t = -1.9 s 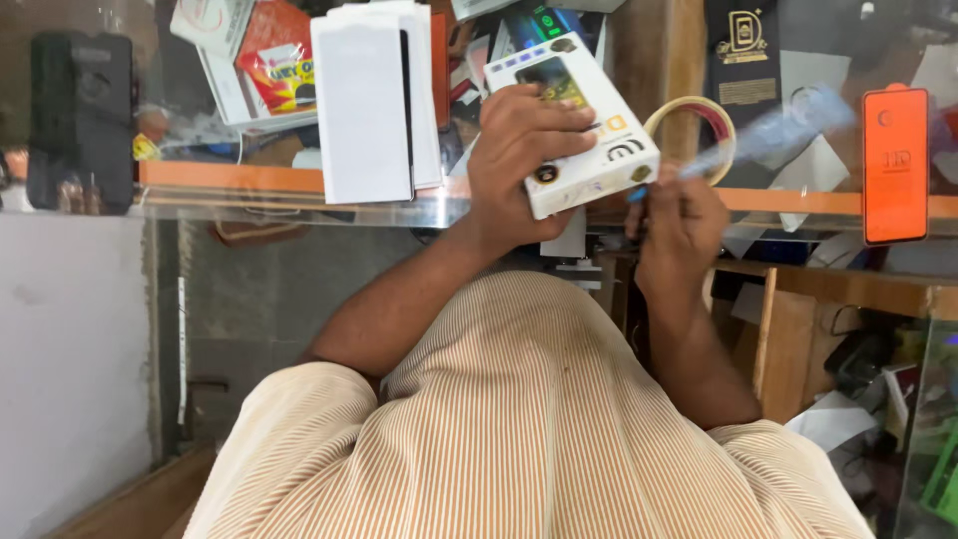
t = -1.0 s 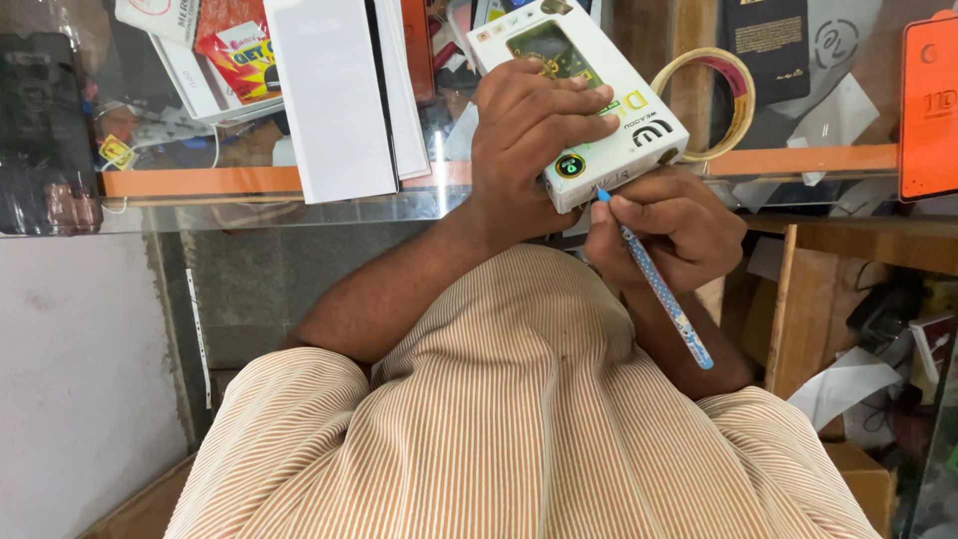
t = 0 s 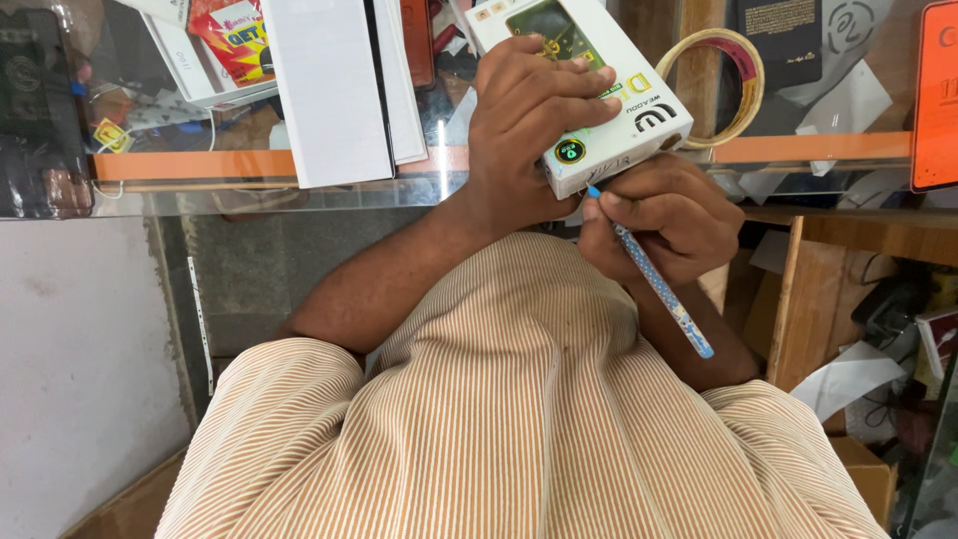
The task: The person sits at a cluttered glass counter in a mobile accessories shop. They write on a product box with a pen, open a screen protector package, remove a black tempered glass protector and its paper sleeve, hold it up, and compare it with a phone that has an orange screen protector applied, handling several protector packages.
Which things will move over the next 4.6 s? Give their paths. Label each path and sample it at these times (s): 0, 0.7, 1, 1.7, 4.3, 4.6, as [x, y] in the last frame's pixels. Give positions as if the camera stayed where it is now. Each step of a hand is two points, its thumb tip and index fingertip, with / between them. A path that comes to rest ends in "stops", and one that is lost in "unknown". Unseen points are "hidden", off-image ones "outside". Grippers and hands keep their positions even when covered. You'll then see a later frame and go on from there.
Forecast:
blue patterned pen: [651, 273] [653, 274] [656, 272] [806, 157] outside outside
left hand: [628, 141]/[612, 107] [631, 151]/[611, 114] [627, 150]/[612, 113] [612, 154]/[584, 107] unknown
right hand: [590, 197]/[612, 207] [594, 193]/[614, 204] [594, 198]/[613, 206] [693, 165]/[666, 175] unknown

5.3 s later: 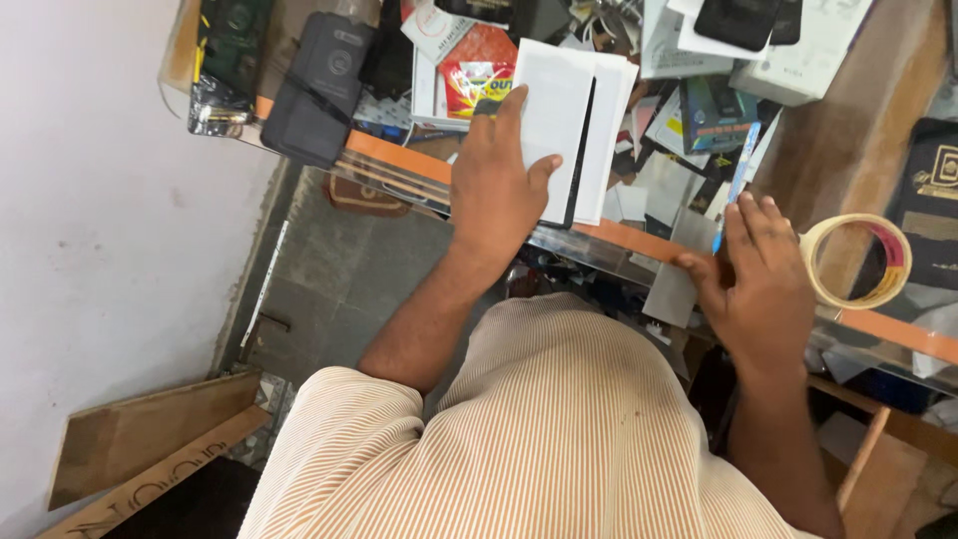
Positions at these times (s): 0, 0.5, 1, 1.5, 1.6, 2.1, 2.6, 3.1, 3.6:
white paper sleeve with black screen protector inside: [548, 132] [725, 299] [660, 371] [650, 386] [658, 390] [701, 369] [663, 300] [556, 145] [504, 135]
left hand: [560, 161]/[522, 84] [668, 315]/[675, 276] [703, 346]/[694, 345] [703, 375]/[673, 375] [719, 375]/[706, 363] [727, 344]/[745, 234] [602, 227]/[607, 211] [525, 182]/[474, 95] [515, 177]/[490, 89]
right hand: [688, 253]/[741, 206] [749, 317]/[771, 283] [731, 368]/[712, 354] [720, 388]/[702, 374] [740, 387]/[718, 369] [738, 351]/[715, 338] [664, 264]/[662, 242] [561, 195]/[597, 123] [696, 216]/[738, 194]

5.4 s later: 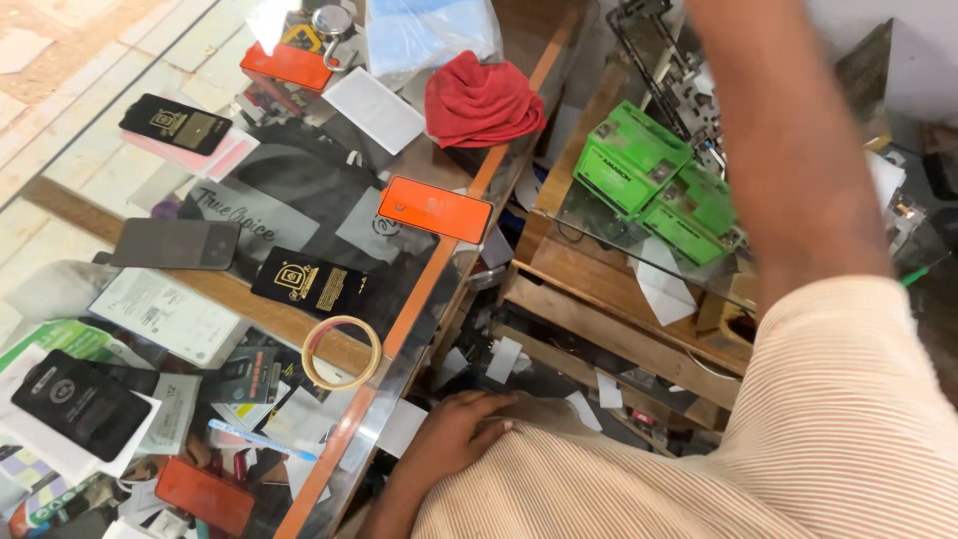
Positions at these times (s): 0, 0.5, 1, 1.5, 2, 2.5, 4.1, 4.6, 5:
orange and blue screen protector box: hidden hidden hidden outside outside [313, 498] [302, 506] [319, 530] [300, 523]
black tempered glass protector: hidden hidden hidden [309, 491] [301, 484] [340, 347] [417, 251] hidden hidden
left hand: [508, 430]/[513, 402] [502, 458]/[506, 436] [379, 443]/[376, 354] [300, 527]/[278, 464] [293, 517]/[278, 483] [301, 496]/[271, 481] [330, 529]/[231, 511] outside/[240, 524] outside/[226, 520]

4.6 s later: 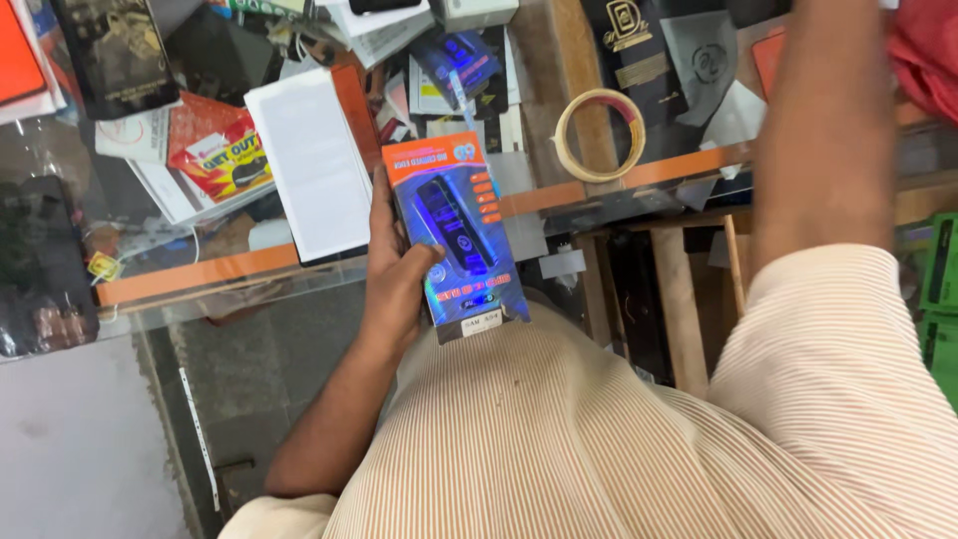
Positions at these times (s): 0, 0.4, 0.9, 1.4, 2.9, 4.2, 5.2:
orange and blue screen protector box: [454, 235] [454, 220] [511, 160] [520, 127] [533, 216] [520, 137] [520, 137]
bundle of white sleeves with black protector on top: hidden hidden hidden hidden hidden [579, 277] [565, 233]
left hand: [435, 258]/[385, 165] [435, 246]/[383, 151] [473, 164]/[429, 114] [550, 219]/[494, 163] [603, 283]/[525, 144] [573, 305]/[607, 266] [553, 259]/[550, 228]

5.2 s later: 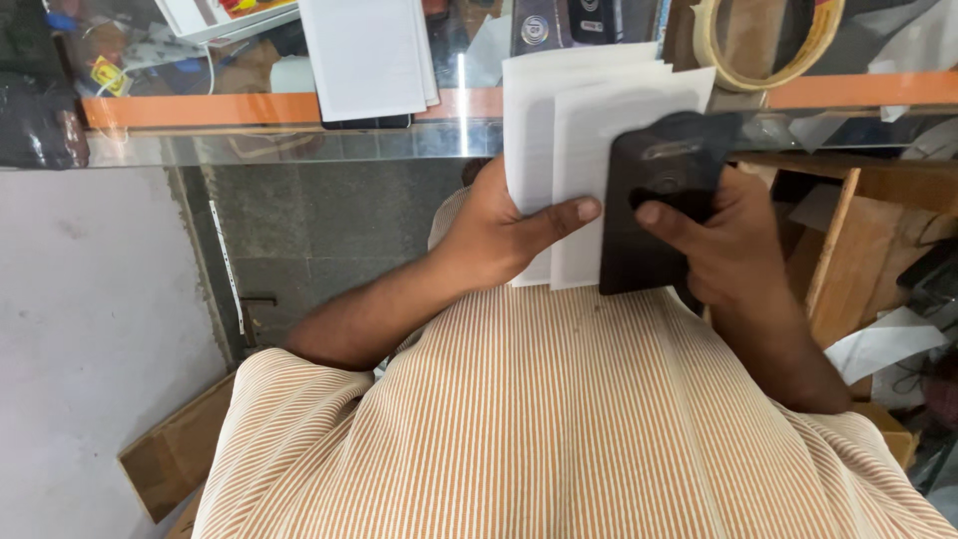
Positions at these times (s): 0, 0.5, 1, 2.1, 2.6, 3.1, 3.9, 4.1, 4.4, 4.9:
orange and blue screen protector box: [581, 21] [581, 21] [581, 21] [581, 21] [581, 21] [631, 34] [677, 268] [675, 260] [583, 217] [589, 240]
bundle of white sleeves with black protector on top: [614, 177] [630, 192] [650, 189] [741, 253] [673, 273] [841, 279] outside [780, 270] [620, 198] hidden
left hand: [589, 208]/[597, 168] [590, 207]/[601, 173] [564, 200]/[584, 196] [623, 278]/[694, 234] [540, 86]/[664, 65] [594, 155]/[739, 128] [678, 357]/[728, 164] [661, 357]/[705, 143] [646, 298]/[566, 77] [576, 193]/[587, 126]
right hand: [655, 194]/[657, 174] [662, 197]/[665, 166] [695, 199]/[692, 158] [742, 306]/[704, 222] [684, 324]/[726, 191] [906, 321]/[936, 176] [760, 381]/outside [699, 413]/[779, 224] [622, 362]/[673, 211] [638, 268]/[666, 214]

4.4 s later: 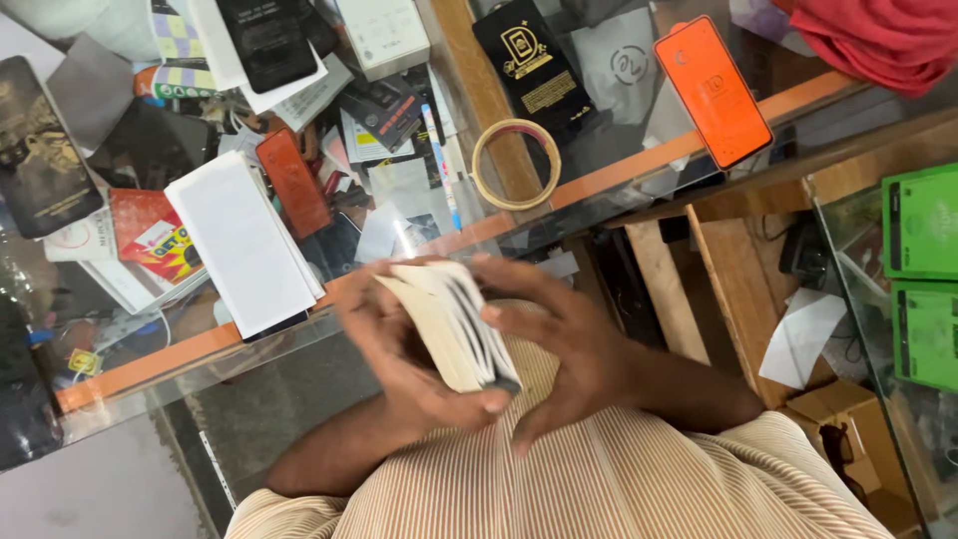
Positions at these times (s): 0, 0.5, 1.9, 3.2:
orange and blue screen protector box: [434, 347] [471, 357] [496, 349] [486, 408]
left hand: [505, 392]/[373, 258] [436, 327]/[416, 279] [515, 342]/[468, 320] [496, 375]/[459, 350]
right hand: [528, 455]/[498, 315] [511, 365]/[503, 317] [550, 343]/[515, 296] [551, 354]/[548, 312]

